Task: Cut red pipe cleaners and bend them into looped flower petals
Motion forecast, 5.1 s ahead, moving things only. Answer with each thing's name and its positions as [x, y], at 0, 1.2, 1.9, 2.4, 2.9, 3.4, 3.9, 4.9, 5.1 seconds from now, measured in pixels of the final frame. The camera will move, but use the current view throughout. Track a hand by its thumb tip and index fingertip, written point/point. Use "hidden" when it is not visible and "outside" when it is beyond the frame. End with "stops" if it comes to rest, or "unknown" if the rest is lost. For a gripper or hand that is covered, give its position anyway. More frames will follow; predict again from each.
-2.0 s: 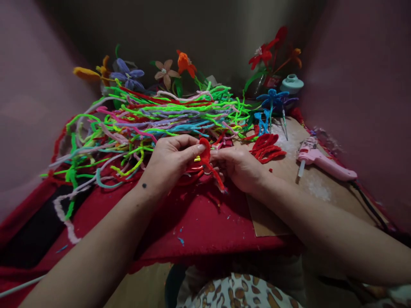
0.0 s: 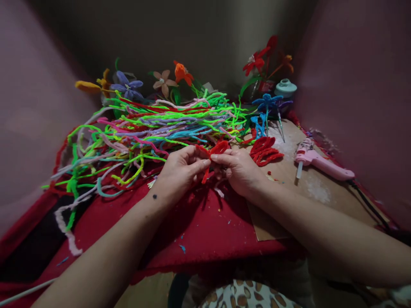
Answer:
red looped pipe cleaner petal: [215, 151] [219, 153] [219, 154] [212, 155] [220, 156] [218, 161] [217, 154] [223, 154] [226, 150]
scissors with red and yellow handles: [192, 180] [192, 180] [192, 180] [192, 180] [192, 180] [192, 180] [192, 180] [202, 160] [202, 168]
left hand: [217, 161]/[210, 160] [211, 169]/[209, 164] [208, 167]/[205, 163] [212, 164]/[210, 157] [209, 170]/[215, 168] [209, 168]/[206, 173] [208, 163]/[208, 162] [199, 172]/[200, 176] [197, 168]/[198, 168]
right hand: [211, 157]/[218, 162] [208, 154]/[210, 159] [209, 158]/[211, 159] [208, 161]/[209, 162] [211, 165]/[215, 167] [211, 161]/[208, 167] [213, 158]/[217, 161] [216, 162]/[215, 167] [214, 156]/[213, 159]

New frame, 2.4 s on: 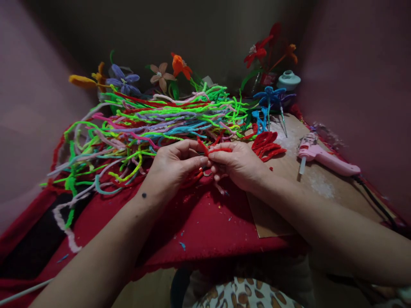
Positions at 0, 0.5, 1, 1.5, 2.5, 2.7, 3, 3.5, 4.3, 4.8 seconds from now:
red looped pipe cleaner petal: [212, 151] [220, 151] [218, 156] [216, 149] [221, 150] [220, 147] [198, 128] [258, 127] [256, 133] [256, 131]
scissors with red and yellow handles: [196, 171] [196, 171] [196, 171] [196, 171] [201, 156] [201, 164] [190, 163] stops
left hand: [211, 160]/[210, 153] [209, 166]/[215, 164] [209, 164]/[206, 169] [207, 159]/[208, 157] [199, 169]/[199, 172] [197, 164]/[198, 164] [202, 140]/[200, 139] [259, 140]/[253, 145] [255, 143]/[251, 148] [255, 142]/[251, 146]
right hand: [208, 156]/[208, 158] [211, 161]/[215, 163] [211, 156]/[207, 163] [213, 153]/[216, 156] [216, 157]/[215, 163] [214, 152]/[213, 155] [197, 172]/[214, 181] [195, 203]/[214, 203] [196, 195]/[206, 198] [195, 194]/[204, 198]

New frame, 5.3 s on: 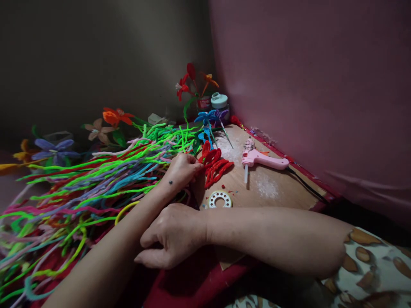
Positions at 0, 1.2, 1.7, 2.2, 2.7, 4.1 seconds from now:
long red pipe cleaner: [124, 165] [124, 165] [124, 165] [126, 162] [115, 156] [180, 174]
left hand: [204, 166]/[199, 172] [52, 190]/[57, 195] outside [53, 188]/[66, 184] [36, 184]/[46, 184] [134, 217]/[138, 227]
right hand: [137, 262]/[156, 256] [139, 268]/[164, 259] [138, 268]/[158, 267] [139, 264]/[159, 262] [140, 263]/[160, 259] [148, 181]/[152, 179]

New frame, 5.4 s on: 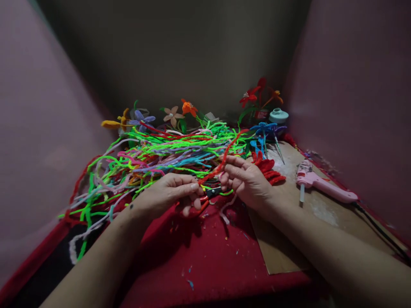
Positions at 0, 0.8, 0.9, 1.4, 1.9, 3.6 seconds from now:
long red pipe cleaner: [219, 169] [222, 173] [224, 174] [223, 176] [226, 170] [239, 161]
scissors with red and yellow handles: [202, 198] [202, 198] [202, 198] [202, 198] [202, 196] [196, 190]
left hand: [202, 186]/[202, 198] [215, 191]/[212, 194] [215, 193]/[212, 194] [215, 188]/[210, 195] [196, 198]/[198, 195] [189, 199]/[195, 190]
right hand: [225, 166]/[225, 160] [217, 178]/[217, 179] [216, 180]/[215, 182] [214, 181]/[217, 184] [223, 170]/[225, 172] [229, 162]/[231, 162]

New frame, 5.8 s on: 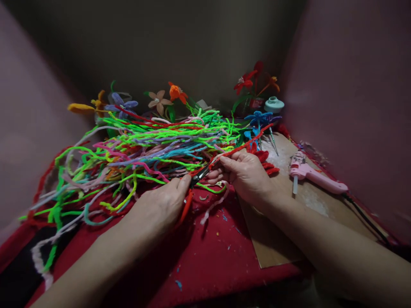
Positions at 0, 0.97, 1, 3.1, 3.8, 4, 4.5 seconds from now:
long red pipe cleaner: [228, 153] [227, 156] [227, 156] [226, 159] [223, 157] [219, 167] [214, 172]
right hand: [216, 157]/[217, 164] [217, 162]/[217, 166] [216, 162]/[217, 166] [213, 168]/[215, 174] [217, 163]/[217, 165] [208, 175]/[209, 177] [219, 157]/[220, 163]

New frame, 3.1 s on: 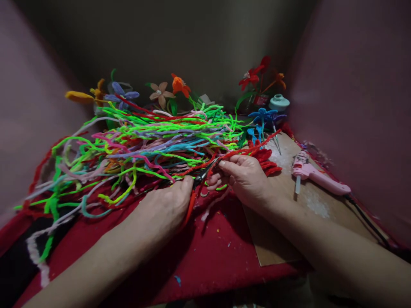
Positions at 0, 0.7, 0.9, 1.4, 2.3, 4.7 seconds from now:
long red pipe cleaner: [230, 155] [228, 153] [223, 163] [217, 168] [207, 177] [231, 151]
scissors with red and yellow handles: [194, 187] hidden hidden hidden hidden [204, 198]
right hand: [217, 164]/[218, 170] [222, 159]/[222, 161] [212, 171]/[212, 172] [223, 153]/[224, 159] [213, 168]/[213, 173] [227, 150]/[229, 157]

